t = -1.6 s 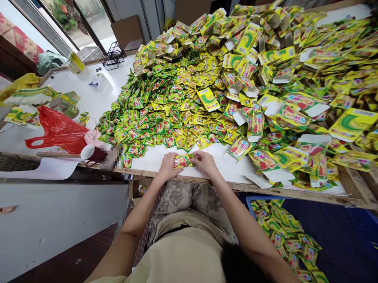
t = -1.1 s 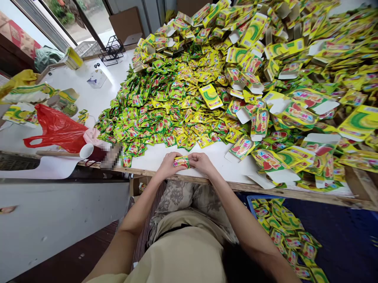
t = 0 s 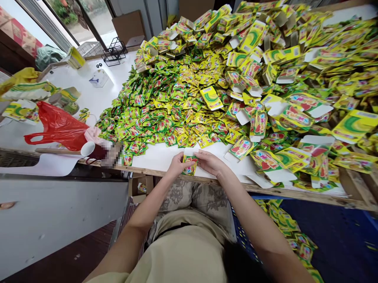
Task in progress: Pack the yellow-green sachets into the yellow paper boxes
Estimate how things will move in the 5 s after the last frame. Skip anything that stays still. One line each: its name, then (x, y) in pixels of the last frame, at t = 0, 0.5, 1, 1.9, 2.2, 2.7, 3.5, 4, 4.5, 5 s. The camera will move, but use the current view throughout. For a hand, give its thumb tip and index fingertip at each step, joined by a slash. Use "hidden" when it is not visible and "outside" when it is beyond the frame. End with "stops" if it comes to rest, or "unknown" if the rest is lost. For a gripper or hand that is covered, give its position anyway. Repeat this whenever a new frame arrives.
left hand: (196, 163)/(194, 156) (198, 167)/(192, 165) (198, 168)/(192, 166) (198, 166)/(194, 162) (197, 164)/(193, 163) (192, 152)/(184, 160) (192, 155)/(190, 159) (197, 166)/(195, 155) (189, 151)/(195, 155) (192, 154)/(192, 153)
right hand: (194, 154)/(191, 154) (200, 157)/(197, 159) (202, 159)/(198, 162) (201, 157)/(198, 154) (196, 162)/(195, 161) (194, 166)/(193, 162) (193, 157)/(190, 158) (197, 152)/(191, 150) (192, 155)/(188, 153) (193, 157)/(189, 152)

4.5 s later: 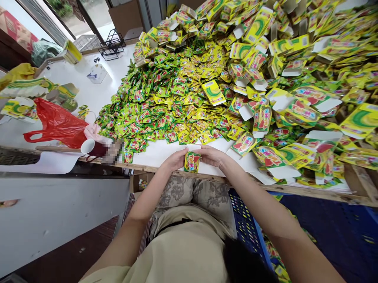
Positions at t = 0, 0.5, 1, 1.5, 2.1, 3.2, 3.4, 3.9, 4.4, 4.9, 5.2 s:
yellow paper box: (243, 144) (243, 144) (243, 144) (243, 144) (243, 144) (250, 141) (250, 139) (189, 157) (154, 154) (158, 156) (184, 157)
left hand: (190, 148)/(196, 152) (193, 151)/(193, 150) (195, 152)/(195, 149) (194, 154)/(194, 151) (197, 162)/(191, 153) (174, 150)/(175, 145) (175, 150)/(177, 145) (181, 148)/(185, 146) (155, 150)/(152, 144) (161, 164)/(159, 151) (185, 166)/(180, 153)
right hand: (192, 152)/(189, 150) (194, 154)/(190, 149) (196, 151)/(193, 150) (198, 154)/(196, 153) (200, 153)/(199, 151) (224, 145)/(221, 138) (239, 146)/(234, 137) (205, 163)/(195, 167) (183, 145)/(175, 138) (193, 152)/(196, 148) (196, 153)/(196, 150)

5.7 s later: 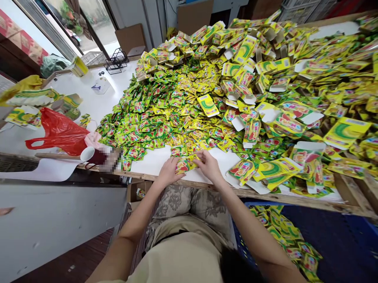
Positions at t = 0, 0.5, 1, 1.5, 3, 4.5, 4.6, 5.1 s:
yellow paper box: (182, 166) (182, 166) (183, 168) (182, 169) (182, 166) (185, 165) (188, 167) (190, 172)
green sachet: hidden hidden (175, 151) (204, 161) (190, 163) hidden hidden hidden
left hand: (185, 175)/(183, 160) (187, 175)/(183, 160) (188, 178)/(184, 162) (187, 178)/(181, 161) (185, 171)/(182, 163) (189, 168)/(186, 161) (192, 169)/(190, 163) (188, 159)/(191, 162)
right hand: (193, 161)/(194, 155) (190, 165)/(185, 162) (176, 154)/(171, 147) (199, 162)/(202, 160) (191, 164)/(190, 163) (191, 158)/(190, 159) (190, 157)/(189, 159) (191, 165)/(187, 167)

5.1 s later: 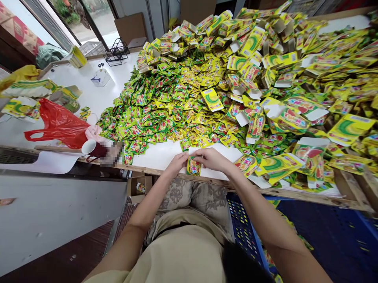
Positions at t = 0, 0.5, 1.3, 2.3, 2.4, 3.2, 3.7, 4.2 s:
left hand: (191, 153)/(193, 157) (192, 157)/(196, 155) (194, 154)/(194, 152) (196, 155)/(195, 153) (196, 154)/(194, 153) (195, 159)/(194, 155) (195, 159)/(194, 155) (198, 163)/(195, 155)
right hand: (194, 159)/(189, 161) (199, 158)/(196, 157) (197, 154)/(190, 150) (197, 155)/(193, 153) (196, 154)/(193, 154) (196, 153)/(197, 155) stops

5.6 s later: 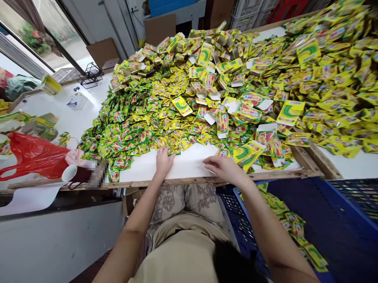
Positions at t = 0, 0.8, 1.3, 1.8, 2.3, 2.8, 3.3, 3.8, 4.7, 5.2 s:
yellow paper box: (225, 154) (216, 163) (209, 159) (209, 162) (163, 166) (170, 167) stops
yellow-green sachet: (169, 152) (161, 161) (185, 161) (233, 153) (195, 145) (181, 161) (176, 161) hidden hidden hidden
yellow sachet: hidden hidden hidden hidden hidden hidden hidden (185, 146) (180, 160) (176, 160)
left hand: (173, 155)/(171, 150) (166, 160)/(161, 161) (180, 159)/(180, 158) (201, 162)/(215, 159) (166, 171)/(162, 161) (172, 173)/(169, 161) stops
right hand: (211, 165)/(206, 164) (211, 154)/(214, 155) (186, 162)/(184, 157) (228, 152)/(230, 149) (191, 150)/(193, 147) (182, 162)/(183, 158) (177, 157)/(179, 159) (183, 150)/(180, 146) (181, 157)/(186, 159) (177, 156)/(181, 158)

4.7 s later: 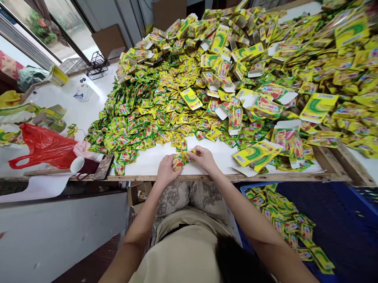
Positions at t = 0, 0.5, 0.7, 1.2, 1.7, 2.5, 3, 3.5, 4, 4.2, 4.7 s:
left hand: (181, 168)/(177, 156) (181, 166)/(176, 155) (180, 166)/(176, 155) (180, 167)/(176, 156) (180, 168)/(177, 156) (181, 167)/(176, 155) (181, 167)/(177, 156) (183, 164)/(174, 154) (185, 163)/(179, 152) (181, 157)/(181, 152) (179, 150)/(174, 158)
right hand: (188, 152)/(193, 155) (184, 151)/(188, 154) (183, 153)/(189, 156) (183, 157)/(184, 157) (182, 157)/(184, 159) (186, 158)/(179, 152) (186, 158)/(181, 157) (182, 155)/(184, 153) (186, 155)/(185, 160) (183, 155)/(183, 158) (183, 151)/(182, 151)

